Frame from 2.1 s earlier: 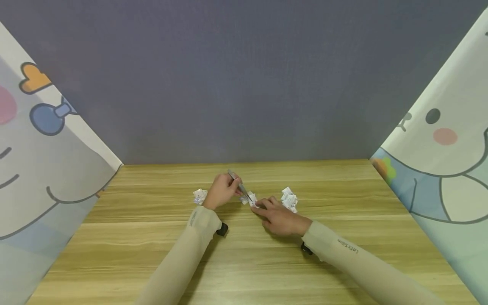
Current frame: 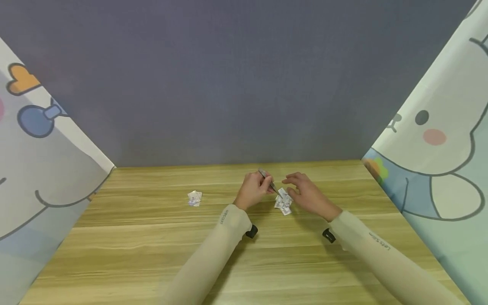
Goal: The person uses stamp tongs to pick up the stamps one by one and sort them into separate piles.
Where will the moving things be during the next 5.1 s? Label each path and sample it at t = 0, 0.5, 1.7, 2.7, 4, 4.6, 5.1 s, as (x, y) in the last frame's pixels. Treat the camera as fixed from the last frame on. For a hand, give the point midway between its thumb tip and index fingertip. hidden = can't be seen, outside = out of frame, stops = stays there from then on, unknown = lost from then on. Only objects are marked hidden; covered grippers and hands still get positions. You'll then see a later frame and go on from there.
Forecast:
metal stamp tongs: (269, 182) (258, 177) (219, 179) (228, 186) (235, 190) (233, 186) (211, 180)
small white stamp: hidden hidden (242, 199) (246, 207) (246, 208) (245, 205) (225, 197)
left hand: (273, 181) (259, 176) (221, 179) (228, 185) (235, 188) (234, 185) (212, 179)
right hand: (286, 187) (282, 190) (242, 213) (250, 218) (252, 218) (255, 219) (255, 222)

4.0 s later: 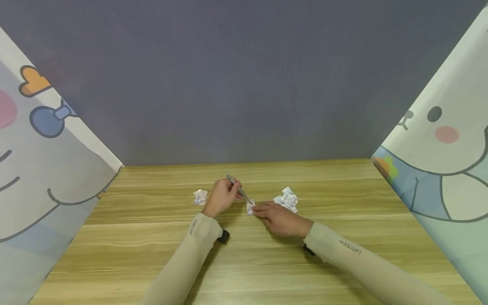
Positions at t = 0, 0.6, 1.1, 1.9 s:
metal stamp tongs: (239, 190) (237, 186) (216, 180) (190, 182)
small white stamp: (250, 208) (250, 205) (229, 197) (205, 199)
left hand: (240, 188) (239, 184) (217, 179) (189, 181)

